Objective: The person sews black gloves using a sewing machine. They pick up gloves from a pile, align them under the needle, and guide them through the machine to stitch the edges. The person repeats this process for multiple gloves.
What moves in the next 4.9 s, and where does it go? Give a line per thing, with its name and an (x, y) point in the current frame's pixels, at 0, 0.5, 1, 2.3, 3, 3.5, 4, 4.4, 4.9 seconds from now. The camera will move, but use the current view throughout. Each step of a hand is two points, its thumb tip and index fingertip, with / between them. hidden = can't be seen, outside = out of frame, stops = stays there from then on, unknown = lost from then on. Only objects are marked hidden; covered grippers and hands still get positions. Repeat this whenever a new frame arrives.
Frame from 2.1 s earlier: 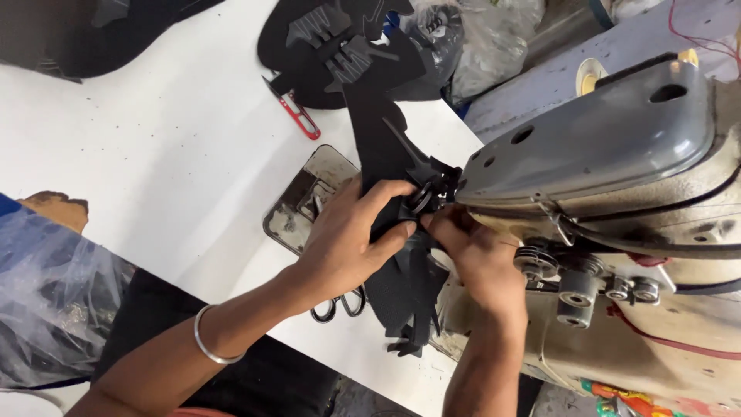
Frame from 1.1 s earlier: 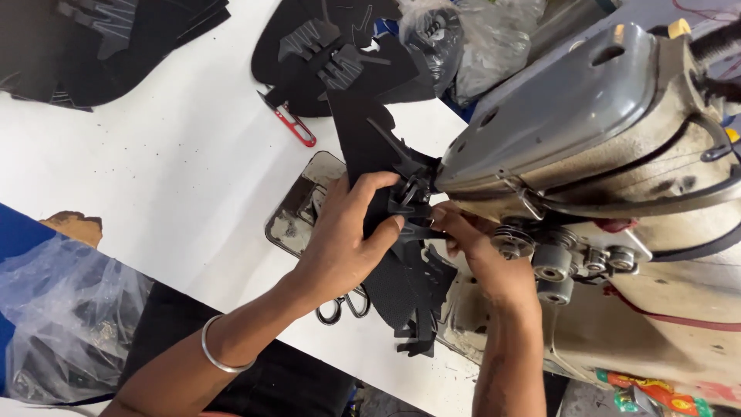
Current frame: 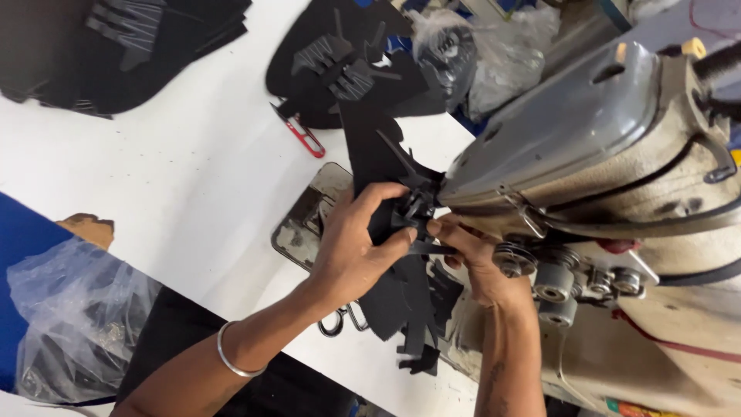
black fabric piece with grey trim: (396, 220) (399, 222) (396, 221) (392, 224) (392, 222) (395, 224) (382, 234) (385, 213) (399, 201)
left hand: (411, 233)/(402, 192) (417, 241)/(401, 187) (419, 227)/(405, 185) (414, 230)/(403, 191) (416, 231)/(398, 185) (411, 234)/(397, 189) (396, 230)/(409, 182) (410, 202)/(431, 188) (428, 203)/(450, 206)
right hand: (436, 225)/(442, 222) (432, 227)/(441, 227) (433, 226)/(438, 230) (432, 228)/(444, 230) (435, 228)/(439, 224) (426, 229)/(439, 172) (417, 248)/(426, 222) (411, 236)/(447, 209) (421, 224)/(463, 215)

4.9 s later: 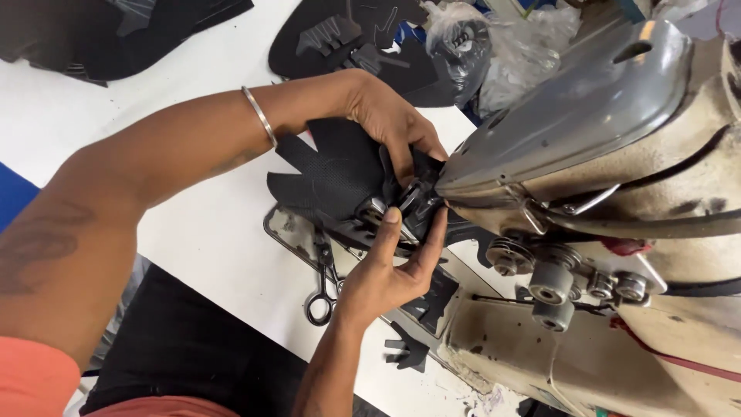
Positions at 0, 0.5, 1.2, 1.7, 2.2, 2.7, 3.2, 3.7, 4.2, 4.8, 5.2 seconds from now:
black fabric piece with grey trim: (376, 188) (373, 203) (378, 213) (382, 211) (353, 181) (343, 185) (336, 184) (348, 175) (371, 201) (372, 208) (377, 213)
left hand: (406, 192)/(430, 198) (378, 194)/(395, 170) (377, 186)/(392, 163) (378, 183)/(393, 156) (372, 213)/(376, 203) (374, 215)/(373, 201) (370, 216)/(368, 202) (366, 204)/(365, 192) (371, 202)/(376, 172) (369, 207)/(376, 175) (374, 212)/(380, 179)
right hand: (395, 213)/(442, 208) (441, 261)/(489, 261) (382, 288)/(453, 270) (398, 285)/(451, 258) (442, 230)/(458, 220) (391, 217)/(402, 195) (389, 218)/(398, 195) (381, 217)/(400, 204) (403, 240)/(416, 218) (397, 214)/(405, 226) (413, 220)/(422, 213)

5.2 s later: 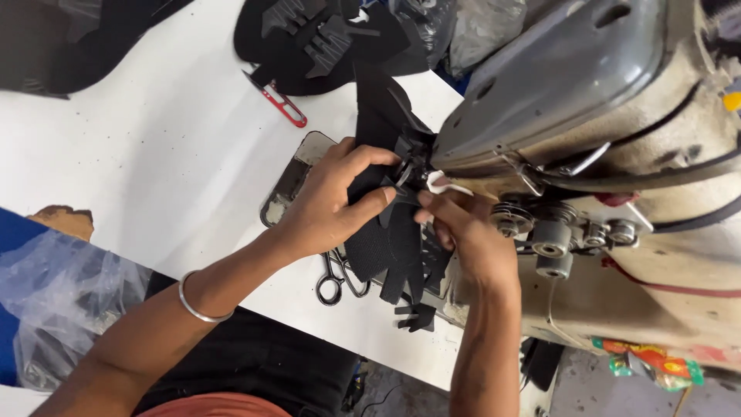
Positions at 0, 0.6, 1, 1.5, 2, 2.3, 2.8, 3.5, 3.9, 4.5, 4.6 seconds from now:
left hand: (392, 194)/(394, 161) (394, 193)/(395, 164) (394, 191)/(396, 163) (399, 191)/(398, 157) (402, 210)/(389, 151) (400, 202)/(392, 152) (399, 197)/(391, 147) (399, 213)/(387, 136) (394, 203)/(384, 136) (399, 195)/(391, 136) (400, 194)/(391, 137)
right hand: (429, 196)/(437, 189) (429, 192)/(426, 197) (435, 191)/(428, 199) (430, 195)/(430, 206) (440, 188)/(435, 201) (426, 192)/(427, 197) (421, 196)/(427, 205) (416, 193)/(425, 212) (419, 192)/(423, 200) (423, 193)/(431, 206) (418, 194)/(429, 204)

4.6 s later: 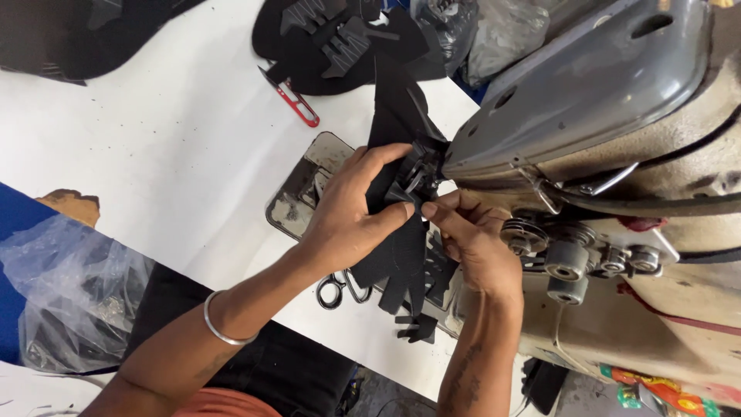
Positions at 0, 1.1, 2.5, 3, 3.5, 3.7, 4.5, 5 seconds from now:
black fabric piece with grey trim: (401, 197) (399, 198) (385, 190) (385, 189) (411, 200) (414, 200) (412, 206) (415, 201)
left hand: (410, 206)/(405, 146) (407, 205)/(408, 151) (404, 177)/(435, 166) (404, 174)/(421, 168) (403, 188)/(424, 160) (404, 199)/(412, 163) (396, 183)/(408, 150) (399, 183)/(415, 153)
right hand: (429, 205)/(439, 216) (452, 216)/(477, 202) (412, 201)/(445, 185) (408, 200)/(450, 183) (419, 277)/(474, 254) (452, 271)/(505, 258) (404, 265)/(425, 236) (409, 264)/(427, 233)

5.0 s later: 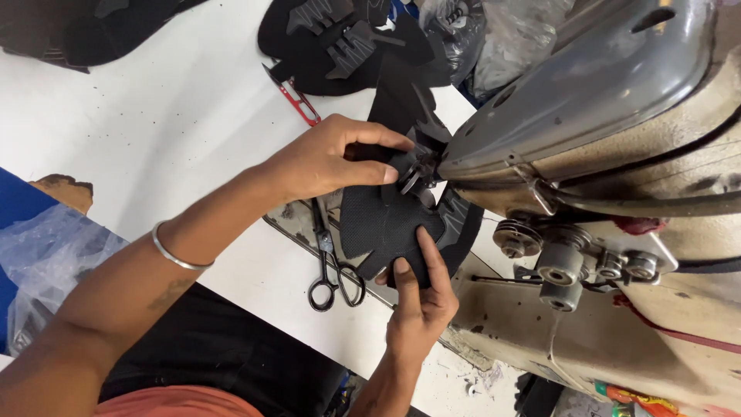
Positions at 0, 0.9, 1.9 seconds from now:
black fabric piece with grey trim: (408, 197) (360, 160) (421, 190)
left hand: (392, 177)/(410, 148) (397, 211)/(390, 171) (404, 159)/(437, 142)
right hand: (399, 261)/(419, 231) (473, 208)/(467, 199) (440, 237)/(466, 229)

